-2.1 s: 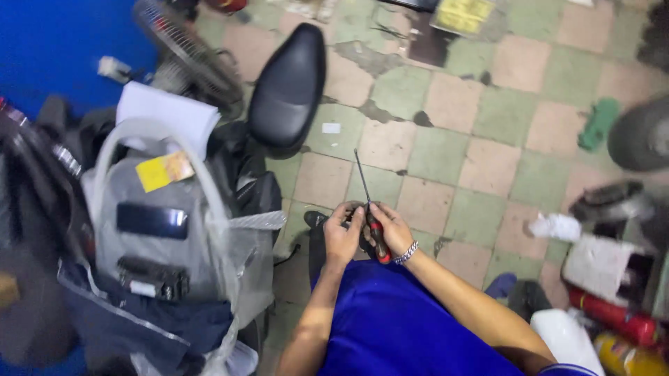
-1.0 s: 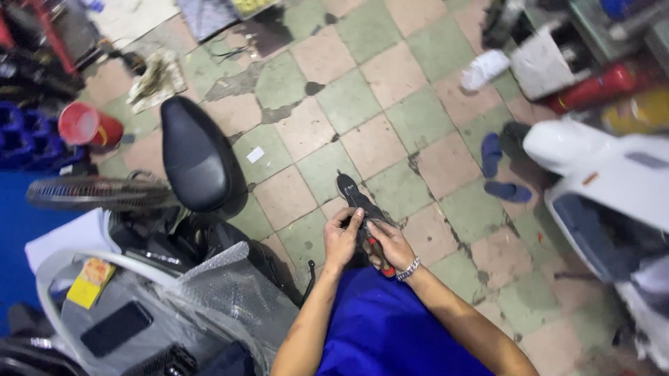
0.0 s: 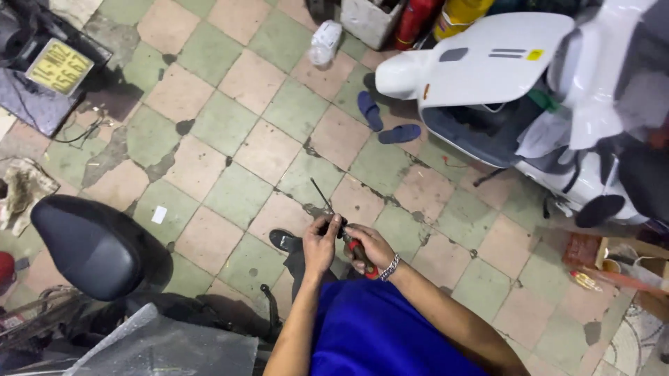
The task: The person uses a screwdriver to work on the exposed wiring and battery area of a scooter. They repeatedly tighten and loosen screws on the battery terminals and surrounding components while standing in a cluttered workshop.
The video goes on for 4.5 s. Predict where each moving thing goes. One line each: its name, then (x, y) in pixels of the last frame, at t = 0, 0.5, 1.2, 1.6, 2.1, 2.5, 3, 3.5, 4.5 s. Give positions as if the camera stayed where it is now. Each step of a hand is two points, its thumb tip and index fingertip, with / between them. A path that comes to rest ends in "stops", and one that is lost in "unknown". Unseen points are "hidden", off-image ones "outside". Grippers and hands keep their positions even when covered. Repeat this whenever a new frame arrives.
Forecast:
red and black screwdriver: (346, 234) (363, 212) (436, 185) (418, 206) (359, 215) (209, 174) (60, 91) (7, 42) outside
grey and black controller box: hidden hidden hidden hidden (390, 201) (262, 185) (120, 85) outside outside
small black plastic part: (330, 227) (350, 197) hidden hidden hidden hidden (131, 61) (75, 27) outside
left hand: (338, 214)/(341, 225) (359, 187)/(360, 197) (430, 179)/(437, 179) (414, 200)/(418, 202) (361, 202)/(362, 207) (218, 166)/(221, 174) (63, 72)/(80, 83) outside/(6, 44) outside
right hand: (344, 229)/(339, 231) (360, 201)/(353, 204) (470, 169)/(478, 175) (483, 177)/(487, 171) (385, 207)/(388, 210) (259, 201)/(264, 181) (120, 79)/(126, 64) outside outside

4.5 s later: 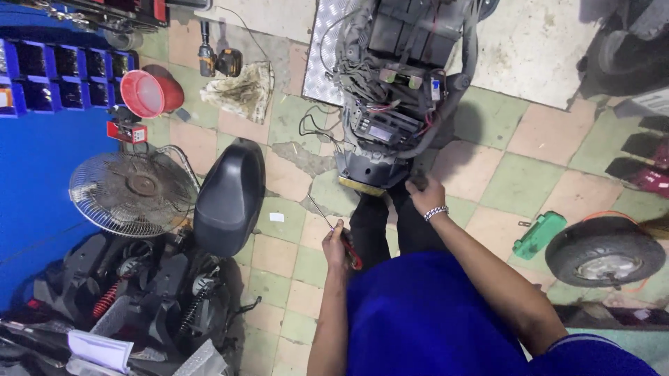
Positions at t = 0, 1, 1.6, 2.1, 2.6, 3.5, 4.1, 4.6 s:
red and black screwdriver: (341, 238) (337, 235) (331, 227) (321, 135) (304, 167) (234, 157) outside outside
black cable with coloured wire ends: (316, 126) (316, 126) (316, 126) (316, 126) (344, 156) (311, 152) (390, 8) (379, 12)
small black plastic part: (418, 180) hidden hidden hidden (310, 221) (339, 146) (370, 64) (364, 72)
left hand: (341, 220)/(348, 232) (339, 220)/(346, 231) (333, 213)/(336, 216) (322, 139)/(320, 132) (318, 167)/(316, 170) (268, 171)/(275, 160) outside outside
right hand: (403, 181)/(413, 179) (414, 130)/(423, 130) (421, 145)/(431, 152) (371, 216)/(382, 220) (305, 212)/(311, 213) (314, 145)/(317, 151) (365, 58)/(388, 51) (353, 54)/(375, 48)

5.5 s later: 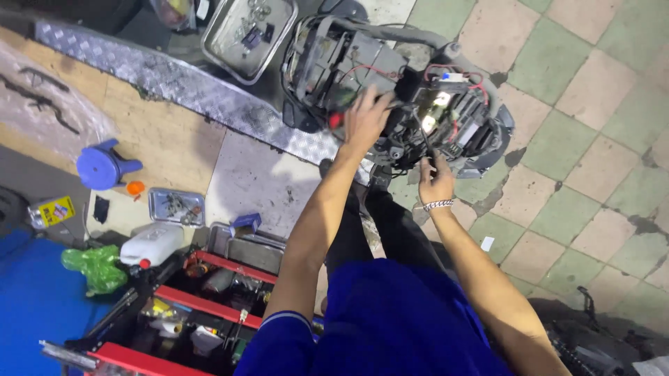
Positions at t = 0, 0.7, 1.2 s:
red and black screwdriver: (341, 115) (337, 139) (335, 154)
grey and black controller box: (473, 134) (472, 109) (479, 114)
black cable with coloured wire ends: (412, 118) (418, 70) (388, 87)
left hand: (391, 107)/(392, 95) (410, 104)/(397, 91) (343, 119)/(340, 120)
right hand: (425, 158)/(434, 146) (439, 112)/(444, 113) (455, 120)/(460, 123)

